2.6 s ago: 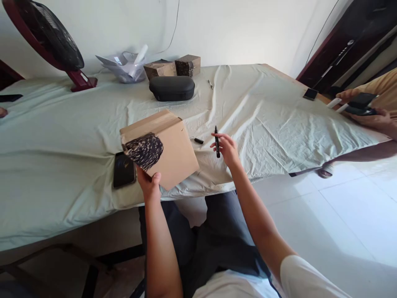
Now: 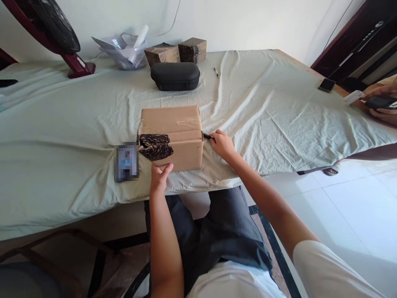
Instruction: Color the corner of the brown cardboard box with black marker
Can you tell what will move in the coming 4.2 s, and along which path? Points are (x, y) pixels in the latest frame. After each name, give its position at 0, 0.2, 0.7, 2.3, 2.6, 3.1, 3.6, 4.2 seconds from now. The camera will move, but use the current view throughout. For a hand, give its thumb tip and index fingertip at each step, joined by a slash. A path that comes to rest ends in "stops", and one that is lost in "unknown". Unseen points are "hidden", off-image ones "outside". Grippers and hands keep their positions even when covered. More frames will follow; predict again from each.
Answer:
brown cardboard box with black-colored corner: (171, 139) (169, 139) (165, 141) hidden (170, 141) (165, 135) stops
left hand: (172, 162)/(165, 152) (171, 163)/(164, 152) (138, 160)/(115, 158) unknown
right hand: (212, 139)/(208, 137) (208, 137)/(206, 136) (203, 136)/(203, 135) stops

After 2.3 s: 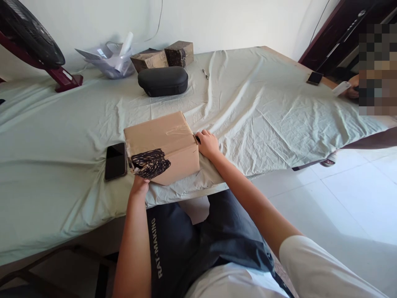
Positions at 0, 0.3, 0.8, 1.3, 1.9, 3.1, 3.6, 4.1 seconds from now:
brown cardboard box with black-colored corner: hidden (162, 148) (156, 143) (156, 141) stops

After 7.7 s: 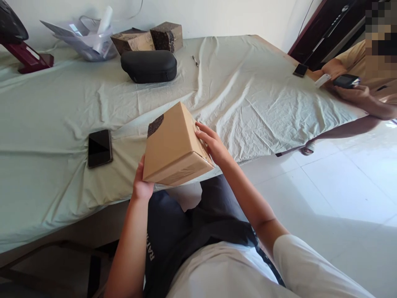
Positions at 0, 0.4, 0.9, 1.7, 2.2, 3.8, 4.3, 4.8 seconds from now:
brown cardboard box with black-colored corner: (176, 145) (171, 138) (167, 144) (171, 141) (176, 139) (180, 139) (185, 138) (179, 139)
left hand: (140, 160)/(154, 153) (132, 157)/(157, 150) (128, 155)/(144, 140) (129, 159)/(149, 153) (146, 164)/(160, 158) (148, 152)/(146, 149) (152, 154)/(150, 148) (156, 158)/(150, 148)
right hand: (193, 131)/(191, 122) (194, 129)/(191, 114) (194, 135)/(187, 134) (195, 130)/(196, 118) (184, 139)/(188, 119) (197, 137)/(189, 136) (204, 133)/(193, 139) (204, 132)/(193, 139)

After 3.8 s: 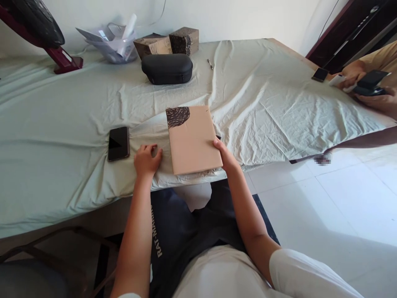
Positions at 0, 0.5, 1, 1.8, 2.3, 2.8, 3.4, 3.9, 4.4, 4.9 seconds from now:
brown cardboard box with black-colored corner: (194, 140) (198, 139) (193, 139) (184, 141) (181, 136) (195, 132) (186, 137) (160, 141) (161, 142) (166, 141)
black marker pen: hidden hidden hidden hidden hidden hidden hidden (208, 130) (203, 128) (217, 123)
left hand: (161, 150)/(159, 148) (165, 153)/(163, 147) (171, 157)/(165, 147) (136, 157)/(157, 152) (159, 159)/(166, 149) (190, 170)/(189, 145) (181, 170)/(160, 157) (150, 156)/(135, 151) (150, 154)/(137, 148) (153, 152)/(141, 149)
right hand: (211, 139)/(202, 137) (218, 135)/(205, 140) (219, 134)/(207, 141) (212, 142)/(206, 123) (201, 147)/(203, 129) (219, 140)/(209, 138) (215, 145)/(203, 136) (204, 132)/(205, 128) (201, 128)/(200, 129) (216, 116)/(206, 109)

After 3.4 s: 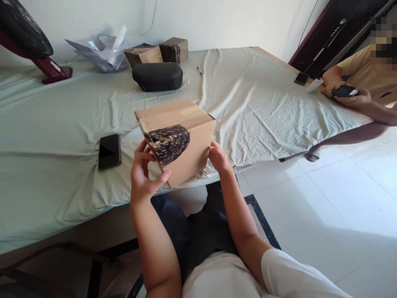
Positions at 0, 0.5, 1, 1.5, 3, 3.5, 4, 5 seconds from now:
brown cardboard box with black-colored corner: (177, 141) (151, 146) (152, 147) (157, 146) (167, 139) (147, 141) (145, 143) (142, 144)
black marker pen: hidden (200, 133) (195, 131) (207, 126) (166, 166) (221, 131) (201, 136) (194, 136)
left hand: (173, 174)/(151, 162) (141, 161)/(126, 157) (141, 159)/(128, 155) (144, 158)/(132, 155) (152, 151)/(144, 150) (147, 170)/(123, 158) (143, 172)/(121, 157) (138, 172)/(125, 155)
right hand: (206, 147)/(194, 139) (196, 136)/(197, 131) (193, 132)/(192, 133) (204, 119)/(195, 113) (149, 161)/(147, 161) (222, 131)/(212, 120) (204, 139)/(198, 134) (183, 135)/(184, 133)

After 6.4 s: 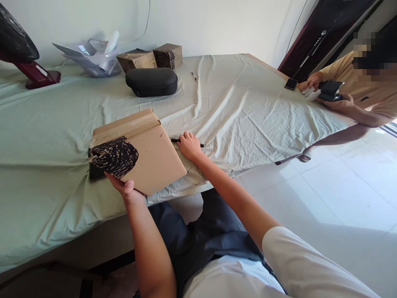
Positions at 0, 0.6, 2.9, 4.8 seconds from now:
brown cardboard box with black-colored corner: (138, 152) (138, 152) (163, 149) (163, 154)
left hand: (137, 182)/(110, 159) (136, 180)/(116, 158) (126, 172)/(148, 168) (139, 190)/(125, 172)
right hand: (178, 142)/(180, 140) (177, 142)/(178, 143) (189, 163)/(184, 145) (188, 180)/(187, 134)

